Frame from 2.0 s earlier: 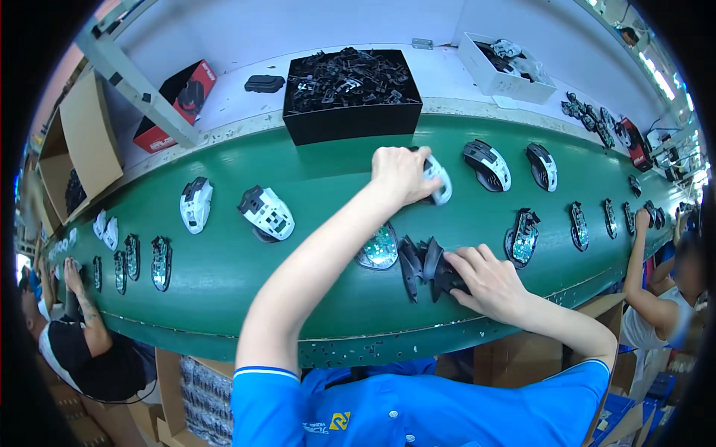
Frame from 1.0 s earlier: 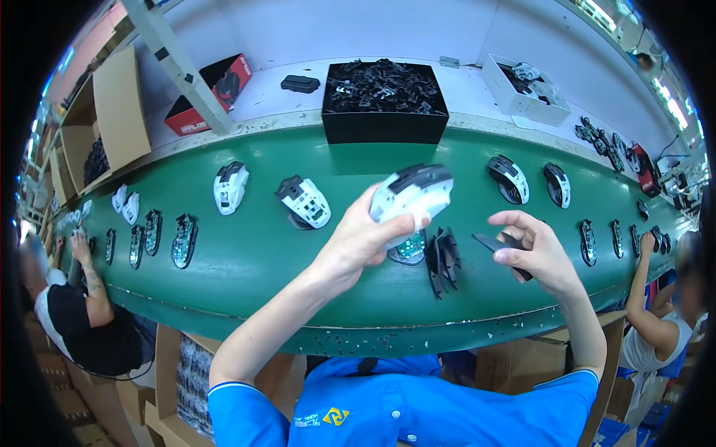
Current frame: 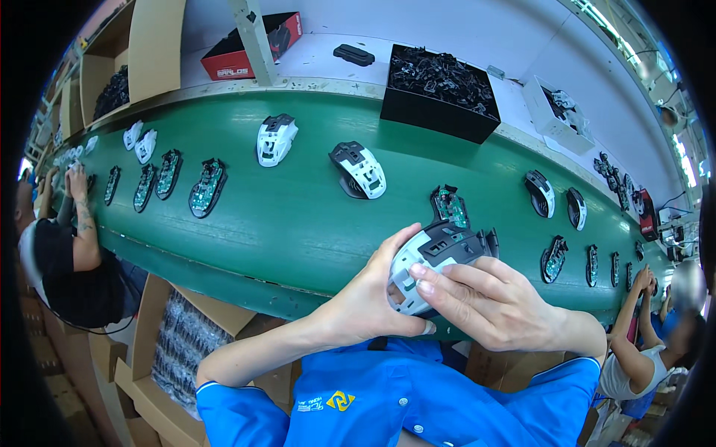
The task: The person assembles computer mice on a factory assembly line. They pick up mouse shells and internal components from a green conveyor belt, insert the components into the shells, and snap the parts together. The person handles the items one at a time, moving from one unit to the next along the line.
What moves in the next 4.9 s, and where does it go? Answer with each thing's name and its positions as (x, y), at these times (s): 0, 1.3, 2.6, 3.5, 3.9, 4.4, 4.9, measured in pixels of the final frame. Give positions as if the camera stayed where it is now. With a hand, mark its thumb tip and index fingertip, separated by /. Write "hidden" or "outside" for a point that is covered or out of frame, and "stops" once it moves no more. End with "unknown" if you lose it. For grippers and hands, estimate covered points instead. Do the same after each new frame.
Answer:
white and black mouse shell: (434, 266) (420, 271) (407, 277) (403, 294) (385, 276) (375, 284) (352, 266)
black plastic side panel: hidden (440, 306) (430, 311) (431, 331) (406, 306) (394, 321) (367, 303)
left hand: (429, 327)/(416, 230) (409, 334)/(397, 238) (393, 340)/(383, 243) (393, 353)/(382, 248) (372, 335)/(366, 236) (369, 331)/(371, 242) (337, 308)/(348, 244)
right hand: (455, 312)/(420, 285) (461, 299)/(471, 271) (447, 301)/(453, 216) (459, 339)/(421, 221) (431, 305)/(402, 216) (397, 337)/(393, 233) (400, 315)/(381, 221)

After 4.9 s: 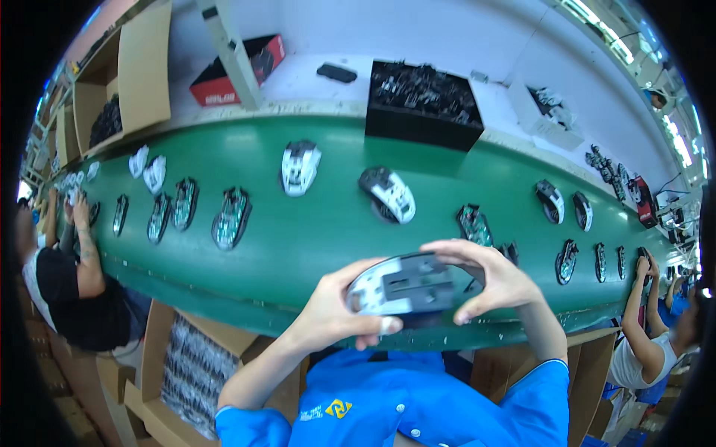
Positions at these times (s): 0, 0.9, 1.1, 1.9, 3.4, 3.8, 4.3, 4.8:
white and black mouse shell: (403, 288) (303, 241) (308, 241) (313, 241) (359, 325) (351, 321) (346, 299) (336, 286)
black plastic side panel: (420, 320) (292, 252) (296, 247) (343, 249) hidden hidden hidden hidden
small black button piece: hidden hidden hidden hidden (359, 320) (363, 322) (350, 291) (343, 279)
left hand: (398, 328)/(392, 268) (264, 243)/(317, 232) (267, 240)/(323, 236) (270, 229)/(337, 230) (349, 299)/(370, 281) (359, 321)/(368, 283) (341, 298)/(348, 264) (333, 284)/(340, 258)
right hand: (452, 327)/(425, 245) (452, 92)/(450, 86) (450, 70)/(447, 67) (413, 271)/(411, 260) (395, 325)/(380, 319) (390, 326)/(374, 314) (361, 307)/(354, 240) (352, 292)/(337, 236)

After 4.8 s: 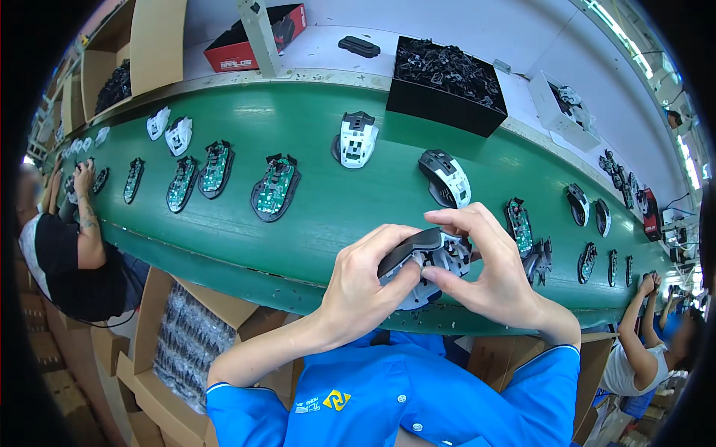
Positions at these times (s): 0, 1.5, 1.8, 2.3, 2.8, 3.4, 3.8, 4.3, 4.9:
white and black mouse shell: (423, 266) (406, 234) (406, 236) (403, 244) (561, 180) (551, 197) stops
white and black mouse shell: (445, 179) (445, 179) (445, 179) (445, 179) (445, 179) (445, 179) (412, 195) (342, 189) (289, 178)
black plastic side panel: hidden hidden hidden hidden hidden hidden (535, 282) (376, 221) (365, 217)
black plastic side panel: hidden hidden hidden hidden hidden hidden (532, 285) (369, 240) (362, 232)
black plastic side panel: hidden hidden hidden hidden hidden hidden (535, 288) (381, 240) (387, 250)
small black button piece: (425, 259) (403, 240) (401, 243) (399, 249) hidden hidden hidden hidden hidden
left hand: (411, 264)/(418, 238) (386, 257)/(384, 201) (380, 256)/(383, 201) (380, 262)/(380, 209) (341, 246)/(342, 194) (441, 196)/(444, 153) (419, 222)/(420, 216) (342, 215)/(322, 166) (278, 187)/(297, 178)
right hand: (433, 273)/(431, 217) (405, 250)/(442, 176) (402, 253)/(436, 187) (395, 263)/(433, 203) (561, 182)/(567, 166) (535, 258)/(559, 234) (533, 269)/(538, 264) (384, 222)/(399, 222) (403, 231)/(382, 218)

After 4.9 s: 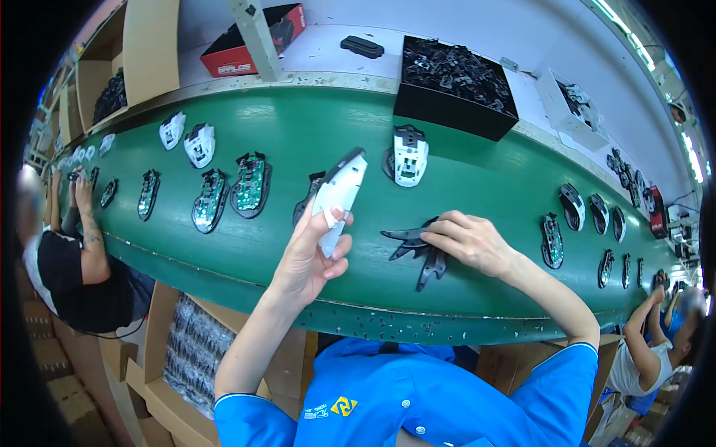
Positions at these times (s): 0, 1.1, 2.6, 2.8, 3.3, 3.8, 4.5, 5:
white and black mouse shell: (338, 199) (393, 261) (400, 286) (402, 289) (388, 287) (383, 282) (365, 297) (278, 258)
black plastic side panel: (409, 234) (420, 304) (423, 325) (427, 325) (411, 319) (410, 315) (391, 334) (266, 281)
left hand: (336, 213)/(345, 198) (392, 331)/(358, 209) (388, 353)/(370, 245) (392, 351)/(377, 246) (378, 336)/(356, 245) (372, 345)/(356, 244) (366, 345)/(361, 262) (227, 274)/(300, 241)
right hand: (446, 246)/(428, 235) (441, 299)/(437, 276) (441, 334)/(391, 218) (451, 340)/(400, 217) (438, 318)/(397, 212) (438, 319)/(392, 214) (394, 350)/(380, 240) (485, 92)/(486, 73)

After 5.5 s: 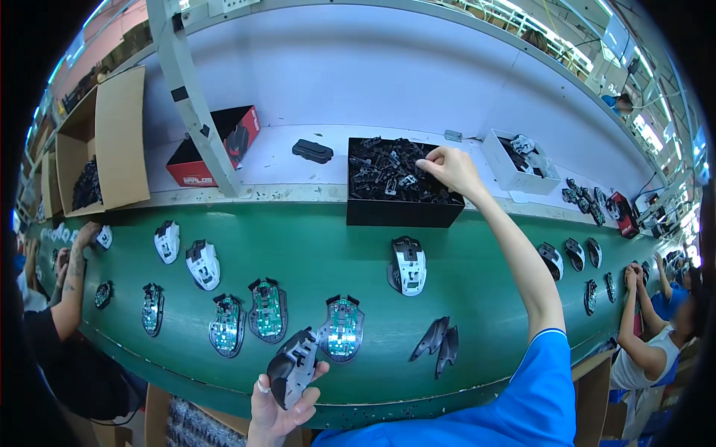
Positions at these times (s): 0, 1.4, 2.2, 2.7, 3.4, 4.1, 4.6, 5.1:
white and black mouse shell: (293, 367) (393, 421) (390, 413) (382, 404) (373, 384) (379, 386) stops
small black button piece: (422, 165) (400, 412) (392, 396) (386, 392) (371, 363) (374, 382) stops
left hand: (251, 372)/(310, 355) (390, 420)/(409, 390) (387, 406)/(390, 372) (372, 393)/(377, 369) (361, 375)/(358, 353) (360, 391)/(352, 350) (359, 396)/(352, 360) (357, 398)/(350, 358)
right hand: (425, 162)/(431, 161) (431, 424)/(428, 414) (406, 406)/(400, 350) (395, 399)/(380, 350) (382, 380)/(401, 330) (379, 383)/(400, 331) (375, 386)/(396, 343) (371, 387)/(392, 352)

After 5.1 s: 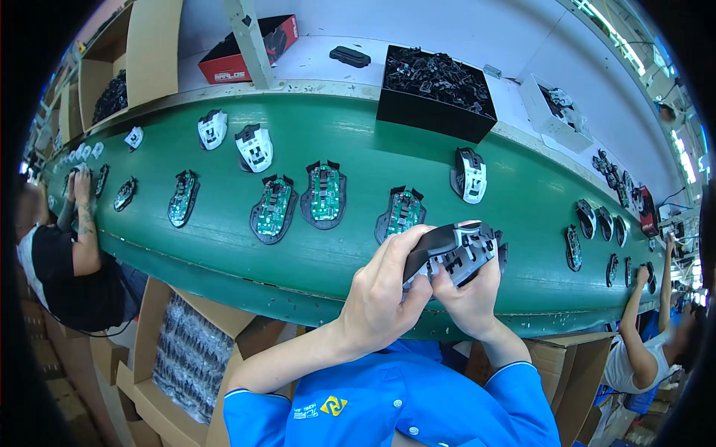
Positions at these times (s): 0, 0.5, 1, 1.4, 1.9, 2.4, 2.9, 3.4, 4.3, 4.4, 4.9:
white and black mouse shell: (450, 255) (448, 255) (543, 193) (534, 200) stops
white and black mouse shell: (469, 174) (469, 174) (469, 174) (476, 173) (467, 167) (405, 217) (389, 257) (394, 273) (394, 280) (390, 283) (398, 296)
black plastic side panel: (489, 250) (489, 250) (489, 250) (489, 250) (531, 236) (491, 207) (493, 280) (416, 312) (412, 319) (409, 322) (415, 334)
left hand: (417, 273)/(421, 224) (415, 271)/(419, 220) (441, 212)/(437, 156) (487, 197)/(481, 148) (472, 187)/(454, 150) (394, 201)/(410, 213) (380, 338)/(386, 218) (387, 345)/(380, 221) (381, 343)/(367, 236) (376, 342)/(366, 241) (377, 353)/(381, 250)
right hand: (427, 268)/(454, 231) (425, 268)/(451, 231) (548, 203)/(552, 184) (504, 263)/(517, 245) (523, 234)/(526, 223) (503, 220)/(495, 204) (522, 279)/(520, 262) (446, 299)/(443, 280) (431, 311)/(445, 281) (429, 309)/(445, 274) (423, 336)/(406, 217)

